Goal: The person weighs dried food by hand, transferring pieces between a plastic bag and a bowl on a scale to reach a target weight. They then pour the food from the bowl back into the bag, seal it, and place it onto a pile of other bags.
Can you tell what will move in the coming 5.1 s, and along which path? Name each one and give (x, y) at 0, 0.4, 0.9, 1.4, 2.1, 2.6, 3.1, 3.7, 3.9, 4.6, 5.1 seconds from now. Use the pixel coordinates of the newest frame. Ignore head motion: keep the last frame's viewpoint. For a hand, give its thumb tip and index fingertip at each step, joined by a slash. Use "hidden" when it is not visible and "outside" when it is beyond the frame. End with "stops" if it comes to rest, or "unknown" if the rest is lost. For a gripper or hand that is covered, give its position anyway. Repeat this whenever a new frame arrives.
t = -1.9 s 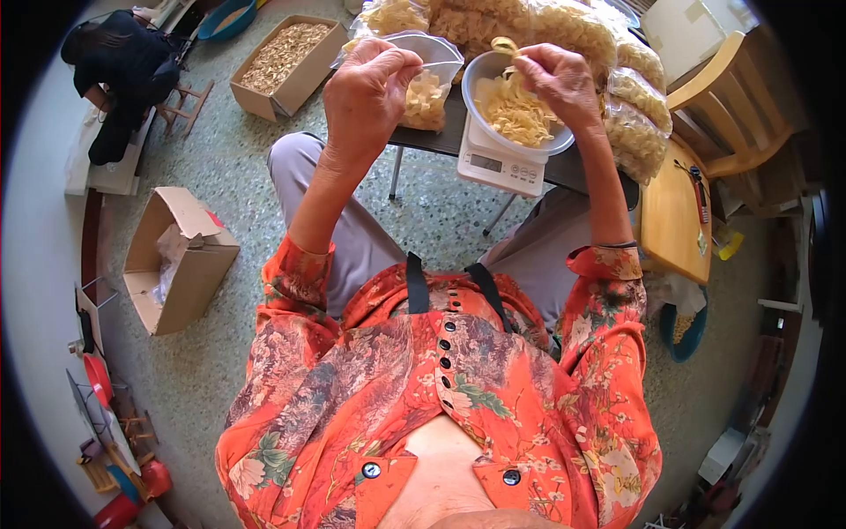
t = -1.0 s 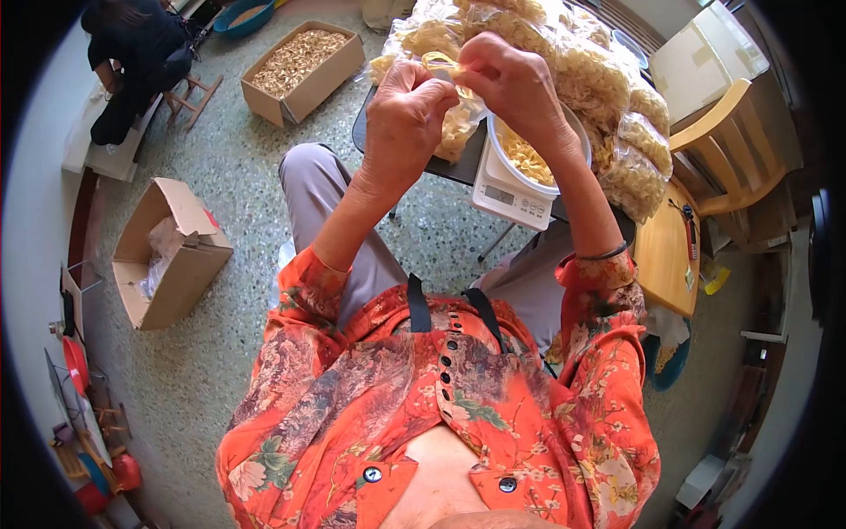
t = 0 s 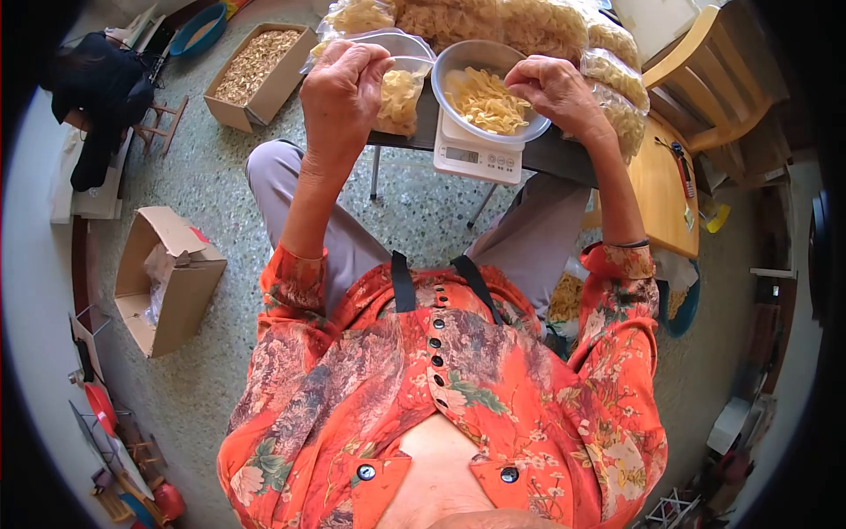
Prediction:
pinch of dried yellow strips: hidden hidden hidden (508, 80) (431, 18) (376, 59) (391, 60) hidden hidden hidden hidden
left hand: (387, 62)/(383, 54) (386, 68)/(385, 59) (383, 65)/(384, 57) (385, 69)/(385, 58) (387, 70)/(386, 62) (377, 78)/(379, 68) (379, 81)/(381, 74) (379, 75)/(377, 68) (388, 81)/(388, 69) (382, 75)/(382, 69) (385, 68)/(383, 61)
right hand: (517, 84)/(515, 76) (502, 100)/(492, 86) (503, 89)/(507, 86) (510, 82)/(512, 80) (442, 16)/(439, 11) (384, 60)/(389, 52) (395, 46)/(401, 36) (405, 39)/(408, 30) (406, 54)/(410, 46) (421, 37)/(418, 47) (507, 77)/(512, 74)

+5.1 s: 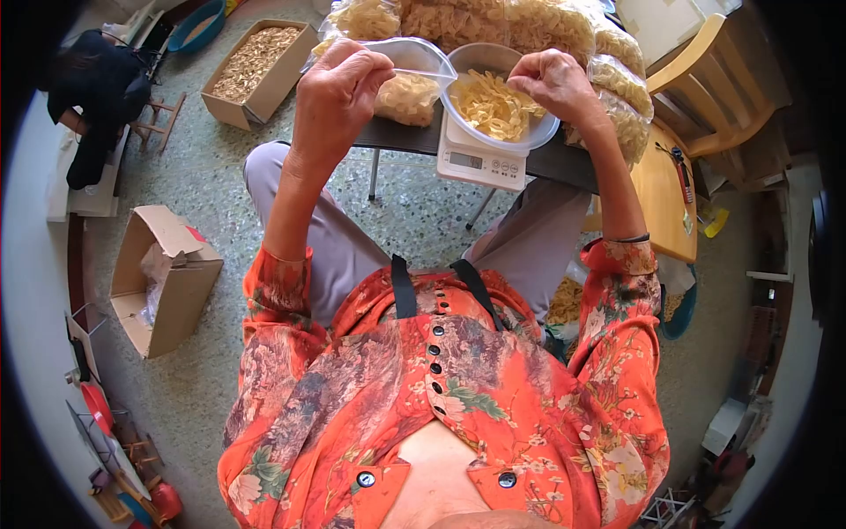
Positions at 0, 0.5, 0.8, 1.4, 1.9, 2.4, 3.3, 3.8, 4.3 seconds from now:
pinch of dried yellow strips: hidden hidden hidden hidden (511, 89) (506, 27) (404, 67) hidden hidden
left hand: (390, 70)/(388, 63) (394, 71)/(392, 64) (390, 72)/(389, 66) (396, 75)/(396, 69) (393, 76)/(394, 68) (399, 81)/(397, 73) (394, 88)/(390, 77) (386, 79)/(383, 73) (389, 78)/(388, 69)
right hand: (513, 81)/(518, 78) (513, 94)/(517, 88) (532, 70)/(532, 69) (498, 126)/(500, 111) (515, 97)/(514, 91) (533, 26)/(521, 18) (413, 62)/(401, 62) (514, 83)/(514, 77) (508, 92)/(510, 84)

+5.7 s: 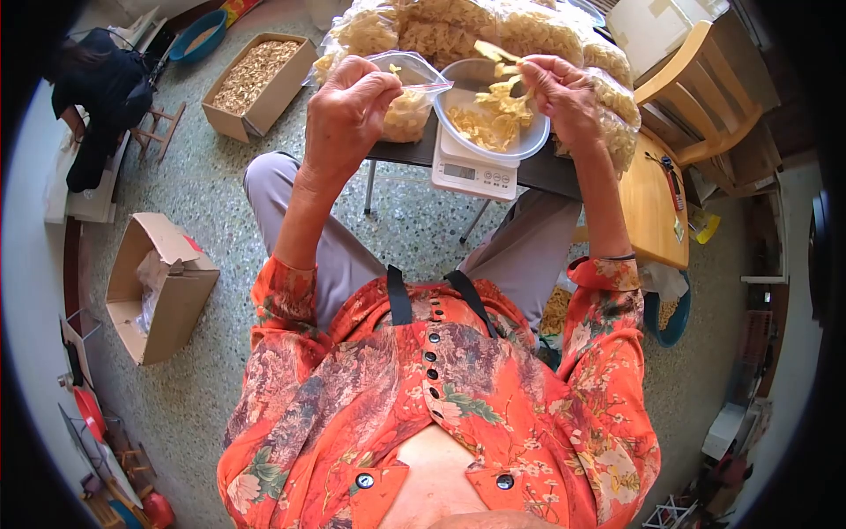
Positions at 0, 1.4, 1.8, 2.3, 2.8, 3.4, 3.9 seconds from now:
long dried yellow strip: hidden hidden hidden hidden (497, 49) (429, 35) (391, 74)
right hand: (527, 64)/(521, 60) (438, 73)/(427, 70) (508, 100)/(503, 96) (471, 113)/(474, 106) (532, 61)/(530, 56) (466, 46)/(462, 43) (406, 74)/(402, 68)

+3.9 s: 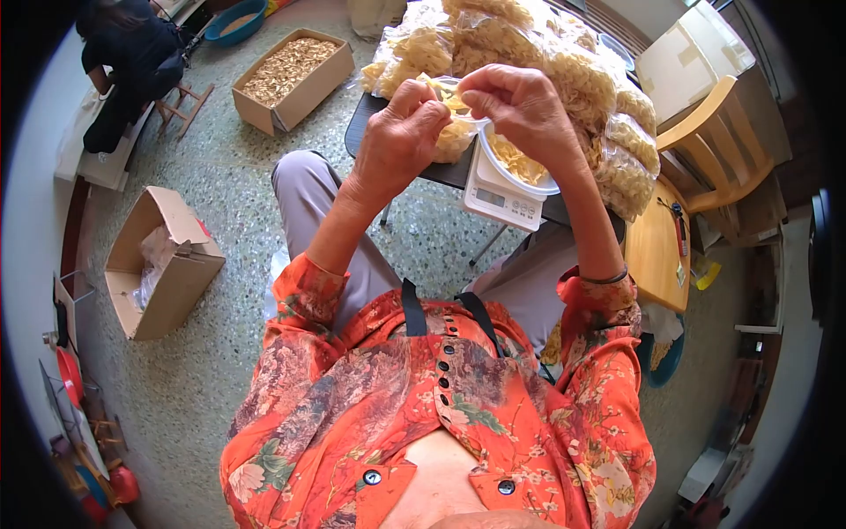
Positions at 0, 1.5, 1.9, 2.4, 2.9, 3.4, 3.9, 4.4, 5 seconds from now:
long dried yellow strip: (451, 97) (476, 95) (457, 91) hidden hidden hidden hidden hidden hidden
left hand: (447, 122)/(448, 113) (454, 129)/(457, 108) (453, 138)/(457, 106) (450, 126)/(451, 104) (461, 134)/(443, 128) (437, 114)/(431, 105) (440, 100)/(441, 91) (448, 102)/(444, 92) (450, 110)/(453, 103)
right hand: (466, 99)/(461, 93) (464, 104)/(470, 119) (476, 94)/(482, 109) (463, 106)/(466, 120) (465, 108)/(460, 117) (469, 99)/(467, 112) (540, 151)/(533, 133) (531, 150)/(530, 142) (548, 135)/(549, 131)

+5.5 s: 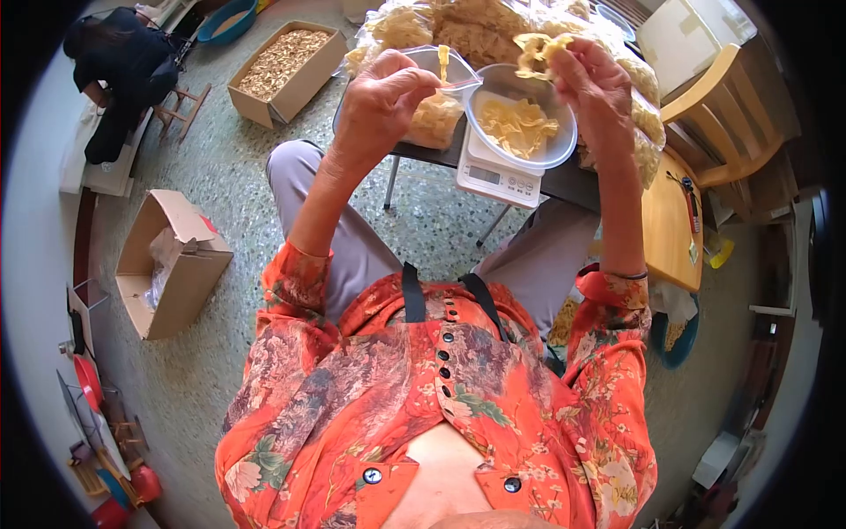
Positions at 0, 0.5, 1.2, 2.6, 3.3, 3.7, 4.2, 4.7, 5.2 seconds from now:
pinch of dried yellow strips: (539, 56) (440, 79) hidden hidden hidden hidden hidden hidden hidden
pinch of dried yellow strips: hidden hidden hidden hidden hidden hidden hidden (528, 101) (439, 46)
left hand: (431, 90)/(437, 82) (427, 97)/(427, 86) (418, 88)/(419, 82) (433, 89)/(433, 80) (421, 84)/(417, 75) (417, 85)/(417, 78) (419, 87)/(418, 79) (422, 90)/(422, 82) (425, 100)/(429, 89)
right hand: (554, 49)/(550, 44) (446, 70)/(441, 58) (491, 80)/(490, 67) (535, 40)/(534, 33) (416, 92)/(419, 91) (536, 80)/(532, 77) (501, 127)/(502, 110) (537, 98)/(539, 95) (459, 50)/(456, 51)

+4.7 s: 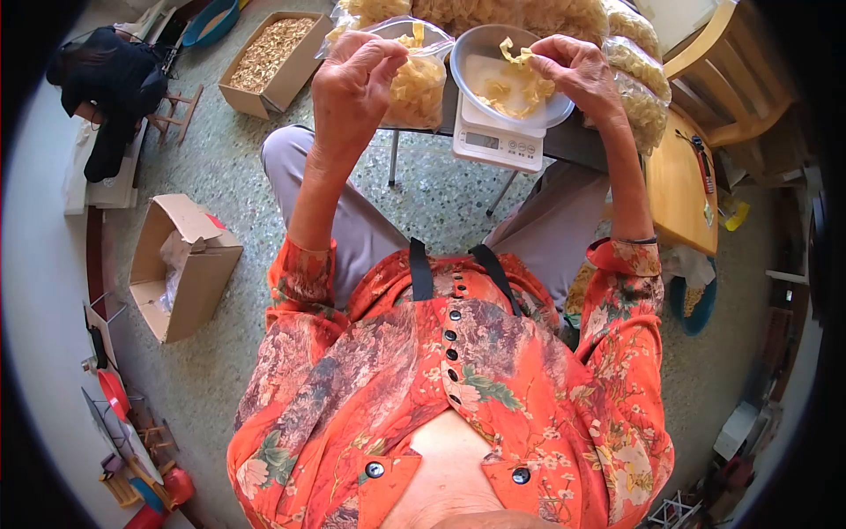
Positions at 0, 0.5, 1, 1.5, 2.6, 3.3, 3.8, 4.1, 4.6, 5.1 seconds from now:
clear zip bag of dried food: (416, 79) (418, 82) (405, 93) (406, 83) (412, 73) (418, 69) (410, 78) (417, 75) (418, 75) (421, 64)
pinch of dried yellow strips: (521, 61) (411, 11) hidden hidden hidden hidden hidden hidden hidden hidden
right hand: (530, 57)/(531, 53) (434, 12)/(431, 13) (403, 64)/(404, 58) (441, 16)/(429, 9) (534, 81)/(528, 79) (446, 23)/(444, 13) (429, 59)/(421, 59) (441, 53)/(422, 51) (542, 58)/(537, 50) (527, 76)/(521, 77)

